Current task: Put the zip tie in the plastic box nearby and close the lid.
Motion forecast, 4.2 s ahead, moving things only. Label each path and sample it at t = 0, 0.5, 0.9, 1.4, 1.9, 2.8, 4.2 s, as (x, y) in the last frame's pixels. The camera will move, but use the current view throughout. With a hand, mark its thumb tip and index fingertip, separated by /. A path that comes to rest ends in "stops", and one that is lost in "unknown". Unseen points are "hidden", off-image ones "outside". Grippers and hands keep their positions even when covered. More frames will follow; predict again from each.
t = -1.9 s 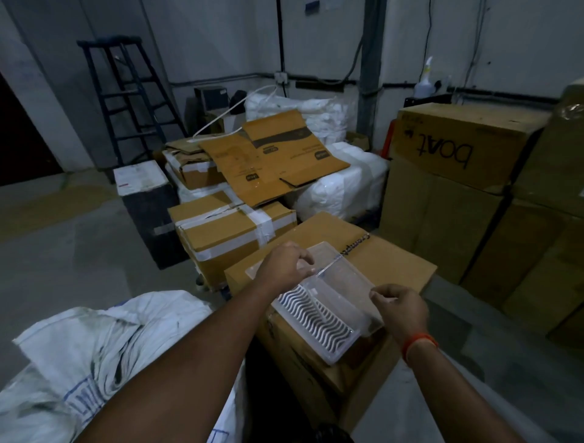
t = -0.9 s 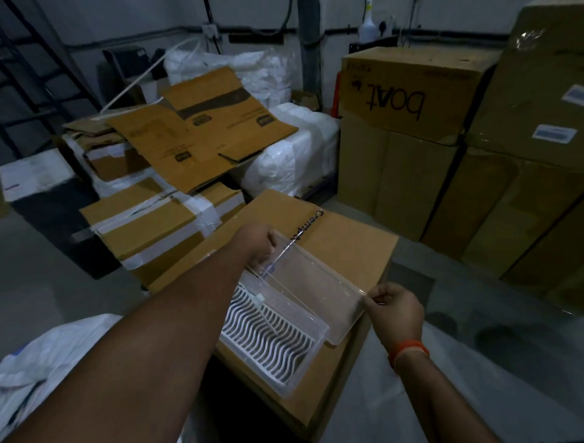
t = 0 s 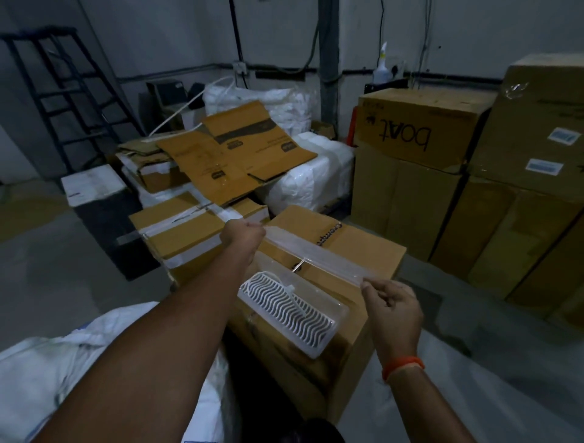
clear plastic box lid: (315, 255) (298, 273) (292, 288) (293, 293) (292, 293) (291, 302) (289, 294)
left hand: (260, 228)/(260, 229) (231, 248)/(231, 241) (224, 267)/(225, 258) (229, 274)/(230, 264) (228, 276)/(231, 264) (243, 256)/(252, 251) (263, 304)/(254, 293)
right hand: (365, 283)/(365, 280) (336, 321)/(339, 318) (316, 339)/(317, 337) (318, 340)/(315, 341) (316, 339)/(312, 338) (334, 310)/(336, 303) (308, 286)/(297, 281)

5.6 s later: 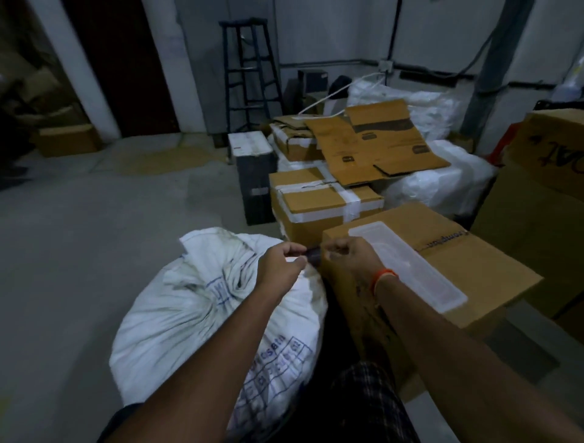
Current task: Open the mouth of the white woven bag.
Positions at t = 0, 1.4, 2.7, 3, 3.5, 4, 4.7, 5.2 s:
white woven bag: (219, 324) (219, 300) (223, 316) (228, 321) (229, 314) (225, 316) (222, 317) (225, 323)
left hand: (303, 258)/(305, 249) (203, 276)/(203, 263) (207, 334)/(207, 315) (172, 330)/(163, 323) (162, 287)/(157, 293) (167, 295)/(168, 283) (169, 295)/(168, 282) (171, 326)/(171, 307)
right hand: (329, 255)/(323, 248) (233, 266)/(228, 262) (249, 324)/(243, 318) (252, 327)/(245, 322) (248, 339)/(245, 337) (252, 343)/(246, 333) (245, 288)/(241, 267) (272, 302)/(267, 285)

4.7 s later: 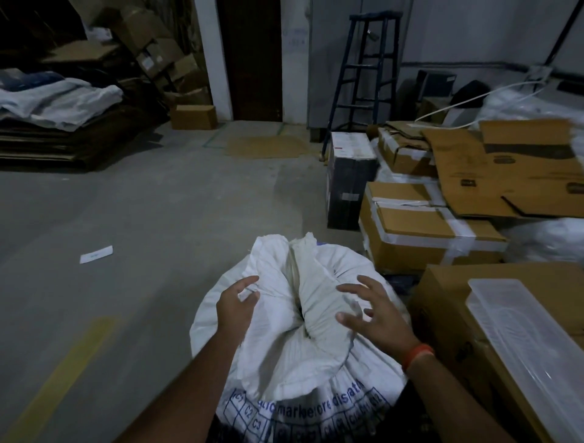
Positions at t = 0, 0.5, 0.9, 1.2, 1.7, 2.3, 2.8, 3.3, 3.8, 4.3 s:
white woven bag: (301, 333) (302, 340) (301, 346) (305, 350) (305, 352) (303, 354) (302, 350) (302, 359) (302, 353) (304, 332)
left hand: (256, 292)/(258, 279) (251, 322)/(255, 303) (233, 356)/(231, 335) (217, 373)/(214, 353) (214, 372)/(213, 349) outside/(290, 380) (262, 408)/(292, 375) outside/(282, 426) (274, 323)/(279, 312) (279, 303)/(271, 287)
right hand: (337, 318)/(338, 292) (356, 335)/(353, 313) (390, 363)/(391, 337) (402, 383)/(407, 358) (408, 392)/(408, 363) outside/(328, 390) (358, 417)/(330, 385) outside/(325, 433) (349, 327)/(342, 318) (350, 292)/(346, 278)

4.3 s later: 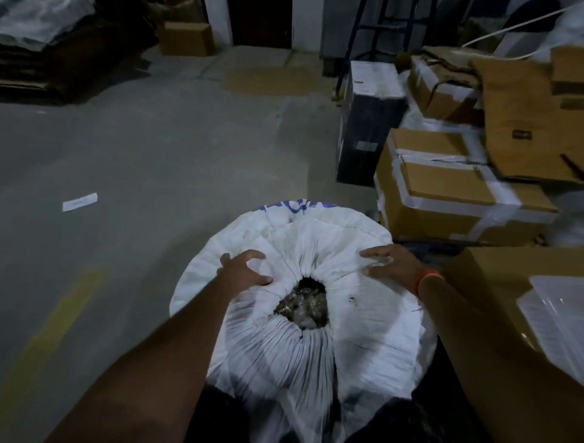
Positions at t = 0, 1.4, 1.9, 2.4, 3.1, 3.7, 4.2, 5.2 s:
white woven bag: (304, 320) (309, 308) (305, 325) (301, 334) (309, 328) (303, 338) (303, 343) (302, 360)
left hand: (275, 283)/(266, 260) (253, 248)/(252, 232) (219, 295)/(220, 277) (206, 322)/(214, 301) (201, 335)/(201, 317) outside/(284, 371) (282, 416)/(291, 366) (284, 374)/(294, 360)
right hand: (365, 276)/(361, 257) (386, 250)/(382, 244) (402, 300)/(405, 275) (400, 329)/(392, 303) (417, 334)/(416, 305) outside/(318, 380) (333, 421)/(326, 356) (327, 386)/(320, 379)

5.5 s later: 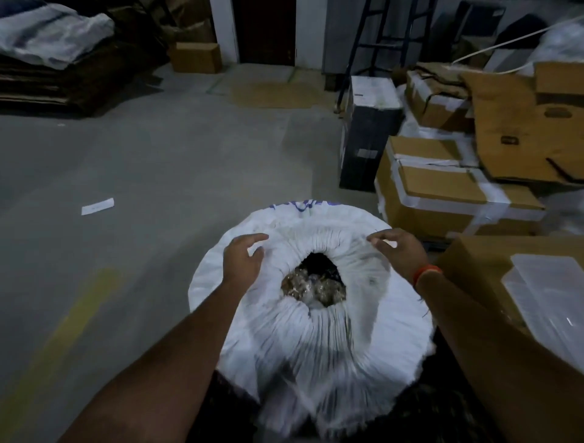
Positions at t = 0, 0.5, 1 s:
white woven bag: (312, 309) (319, 295) (313, 293)
left hand: (261, 249)/(268, 239) (259, 228)/(268, 222) (264, 234)/(267, 228)
right hand: (374, 241)/(369, 242) (382, 222)/(374, 214) (377, 236)/(376, 223)

